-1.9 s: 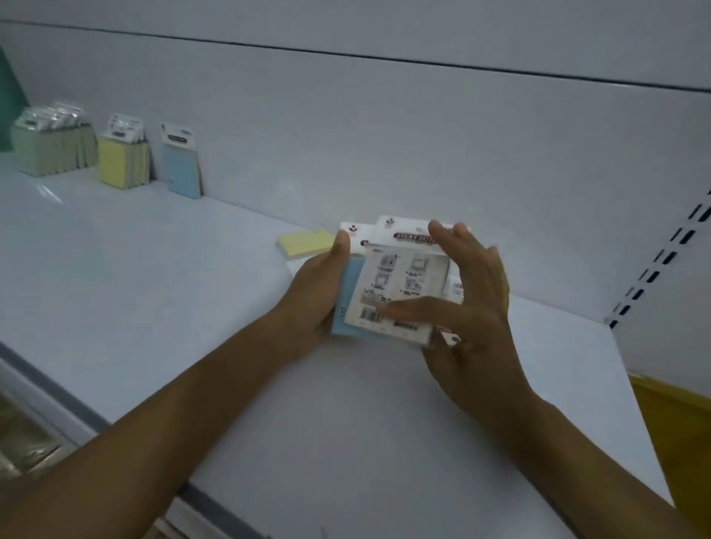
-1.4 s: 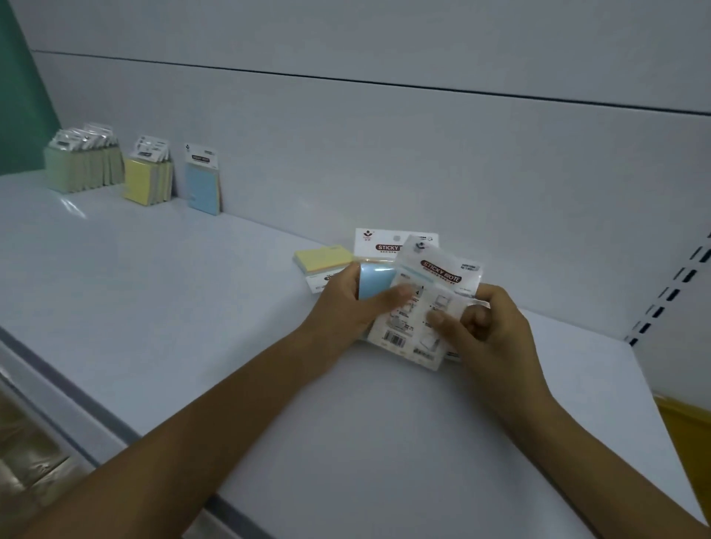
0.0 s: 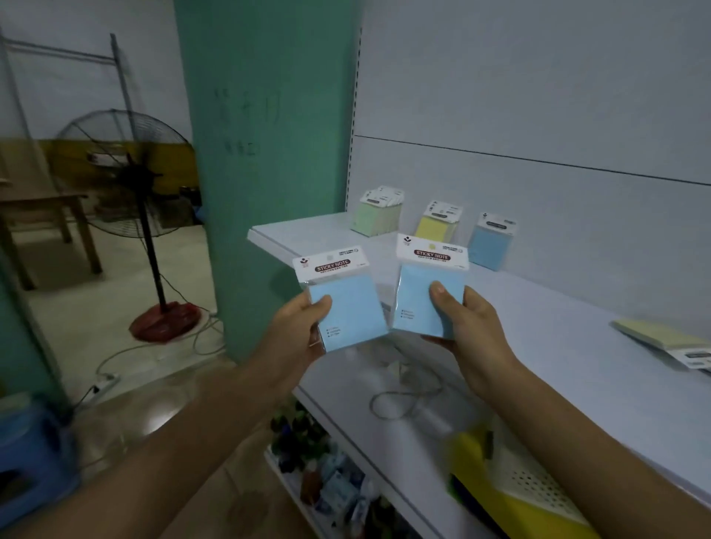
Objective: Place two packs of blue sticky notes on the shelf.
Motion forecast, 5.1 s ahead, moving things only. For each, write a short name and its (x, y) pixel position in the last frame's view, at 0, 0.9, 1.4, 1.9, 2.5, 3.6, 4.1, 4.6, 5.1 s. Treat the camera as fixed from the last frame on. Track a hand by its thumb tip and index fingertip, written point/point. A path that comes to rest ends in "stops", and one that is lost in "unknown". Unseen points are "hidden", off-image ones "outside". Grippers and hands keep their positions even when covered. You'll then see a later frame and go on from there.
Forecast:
blue sticky note pack: (342, 300) (278, 249) (394, 240) (470, 232) (475, 241) (502, 222) hidden hidden hidden
blue sticky note pack: (429, 289) (307, 238) (424, 241) (497, 240) (504, 256) (495, 250) (496, 252) (496, 251) (491, 245)
left hand: (330, 299)/(344, 287) (273, 238)/(265, 221) (404, 240)/(405, 227) (470, 246)/(466, 211) (476, 251)/(472, 231) (478, 251)/(480, 231) (481, 258)/(483, 233) (479, 253)/(483, 234) (475, 241)/(472, 213)
right hand: (433, 284)/(427, 281) (313, 228)/(308, 226) (426, 232)/(423, 231) (497, 232)/(502, 237) (500, 257)/(509, 249) (485, 255)/(505, 244) (487, 255)/(507, 250) (485, 255)/(510, 250) (489, 254)/(522, 252)

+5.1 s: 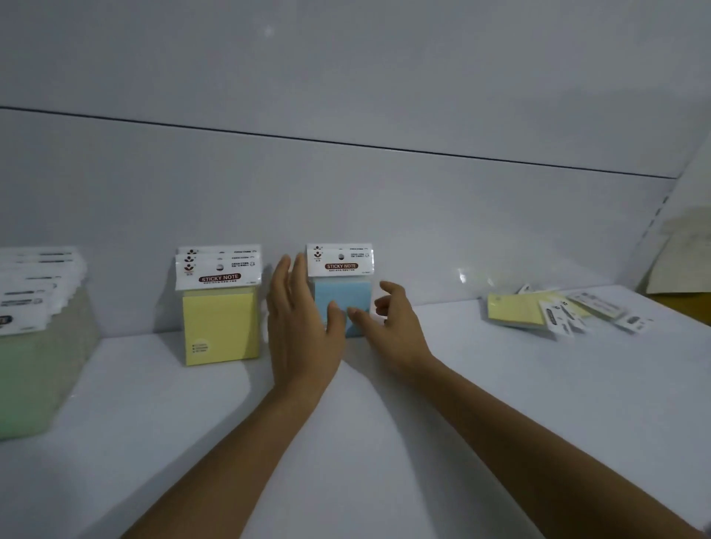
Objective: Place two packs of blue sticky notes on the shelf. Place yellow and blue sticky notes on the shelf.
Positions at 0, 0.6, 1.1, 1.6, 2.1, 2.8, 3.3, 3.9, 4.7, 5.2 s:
yellow sticky note pack: (524, 311) (524, 311) (524, 311) (524, 311) (524, 311) (549, 311) (591, 372) (601, 367) (589, 349) outside
blue sticky note pack: (605, 308) (605, 308) (605, 308) (605, 308) (607, 310) (562, 296) (587, 307) (621, 329) (663, 361) outside
left hand: (331, 301)/(298, 254) (450, 389)/(480, 335) outside outside/(689, 341) (635, 339)/(603, 314) (589, 314)/(550, 296) (626, 357)/(593, 334) (640, 347)/(641, 352) (642, 371)/(631, 359) outside
right hand: (351, 307)/(378, 281) (526, 380)/(535, 347) outside outside (656, 323)/(644, 315) (602, 294)/(582, 284) (630, 273)/(612, 290) (658, 314)/(648, 311) (699, 351)/(695, 341) outside

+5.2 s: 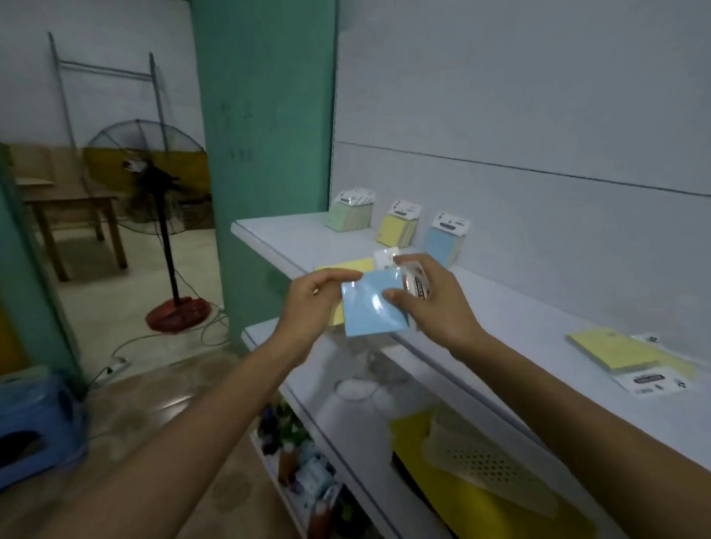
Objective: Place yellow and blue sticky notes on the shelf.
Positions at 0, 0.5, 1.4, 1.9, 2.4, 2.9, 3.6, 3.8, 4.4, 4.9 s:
yellow sticky note pack: (347, 278) (266, 258) (391, 215) (394, 232) (397, 230) (394, 227) (396, 230) (397, 229) (400, 231) (394, 224)
blue sticky note pack: (382, 300) (287, 283) (396, 243) (432, 245) (442, 244) (444, 246) (439, 242) stops
left hand: (340, 284)/(362, 279) (265, 268)/(247, 271) (378, 220)/(376, 215) (383, 236)/(384, 230) (388, 235)/(385, 227) (387, 230)/(380, 224) (386, 229)/(388, 222) (386, 236)/(390, 221) (388, 238)/(393, 221) (386, 226)/(382, 194)
right hand: (385, 286)/(394, 261) (285, 268)/(290, 247) (393, 237)/(400, 234) (431, 238)/(434, 229) (428, 251)/(464, 224) (444, 236)/(477, 232) (384, 240)/(406, 246) (387, 241)/(404, 246) (390, 241)/(404, 243) (386, 237)/(415, 230)

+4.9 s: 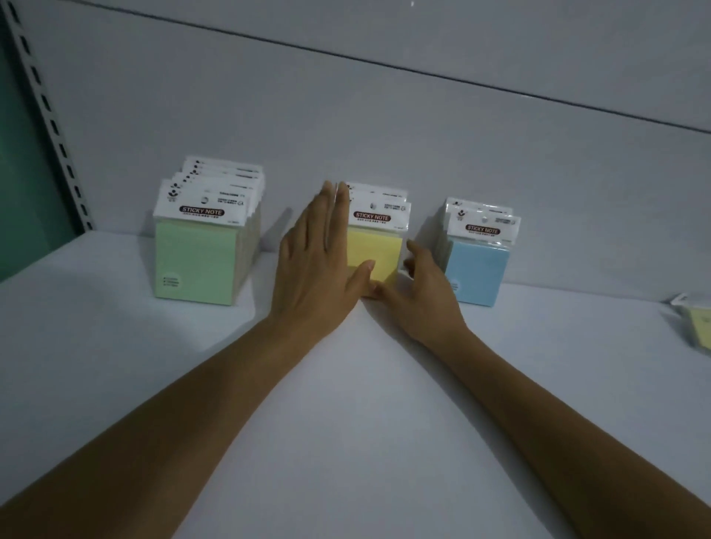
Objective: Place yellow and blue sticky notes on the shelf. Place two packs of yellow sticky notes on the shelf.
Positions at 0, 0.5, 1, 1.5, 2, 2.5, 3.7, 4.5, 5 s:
yellow sticky note pack: (373, 247) (352, 242) stops
yellow sticky note pack: (700, 327) (700, 327) (700, 327) (695, 329) (691, 331) (702, 343) (661, 357) (689, 369) outside
yellow sticky note pack: (681, 301) (681, 301) (681, 301) (681, 301) (681, 301) (670, 307) outside outside outside
left hand: (371, 260)/(336, 186) (398, 290)/(401, 232) outside outside outside outside outside outside outside
right hand: (366, 280)/(403, 242) (530, 380)/(536, 335) outside outside outside outside/(708, 317) outside outside outside

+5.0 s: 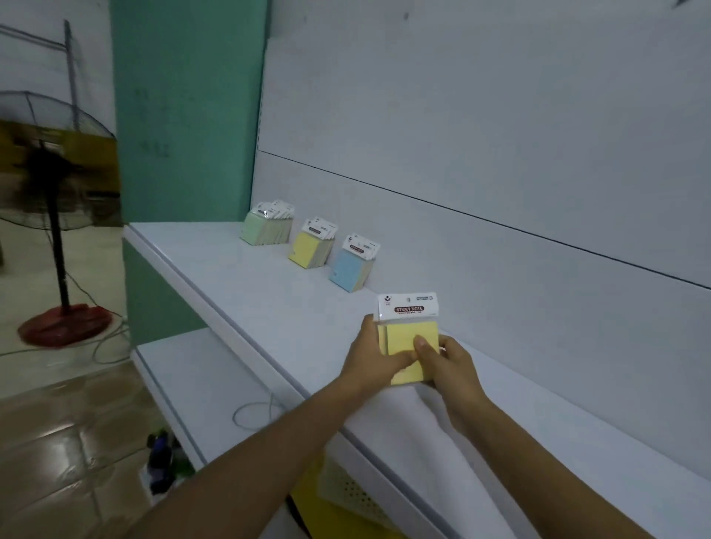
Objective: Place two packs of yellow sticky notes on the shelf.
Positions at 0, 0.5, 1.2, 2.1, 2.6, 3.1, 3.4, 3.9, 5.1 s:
yellow sticky note pack: (383, 337) (63, 295) (150, 258) (317, 223) (313, 233) (299, 244) (300, 242) hidden hidden
yellow sticky note pack: (411, 339) (107, 295) (173, 263) (316, 250) (314, 255) (307, 249) stops
left hand: (420, 357)/(394, 322) (48, 286)/(71, 295) (149, 247)/(156, 253) (301, 230)/(304, 237) (299, 240)/(295, 235) (299, 237)/(302, 227) (293, 237)/(311, 230) (299, 255)/(312, 229) (296, 258)/(310, 233)
right hand: (417, 339)/(414, 340) (109, 289)/(112, 290) (175, 259)/(179, 258) (313, 247)/(320, 252) (311, 250)/(319, 260) (305, 249)/(307, 255) (302, 256)/(314, 254) (289, 257)/(312, 246) (288, 253)/(309, 247)

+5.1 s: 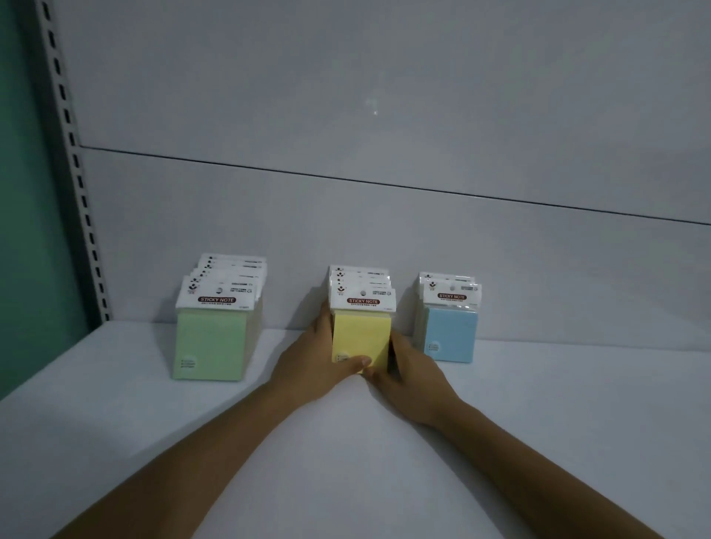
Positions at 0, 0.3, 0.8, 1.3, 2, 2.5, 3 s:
left hand: (370, 358)/(338, 298) (351, 365)/(317, 310) (213, 359)/(189, 312) (213, 360)/(198, 328) (286, 345)/(274, 283) (463, 347)/(415, 309) (464, 360)/(439, 313)
right hand: (360, 360)/(372, 327) (387, 362)/(398, 342) (238, 396)/(236, 374) (244, 360)/(258, 369) (293, 375)/(304, 377) (482, 352)/(490, 344) (478, 358)/(472, 316)

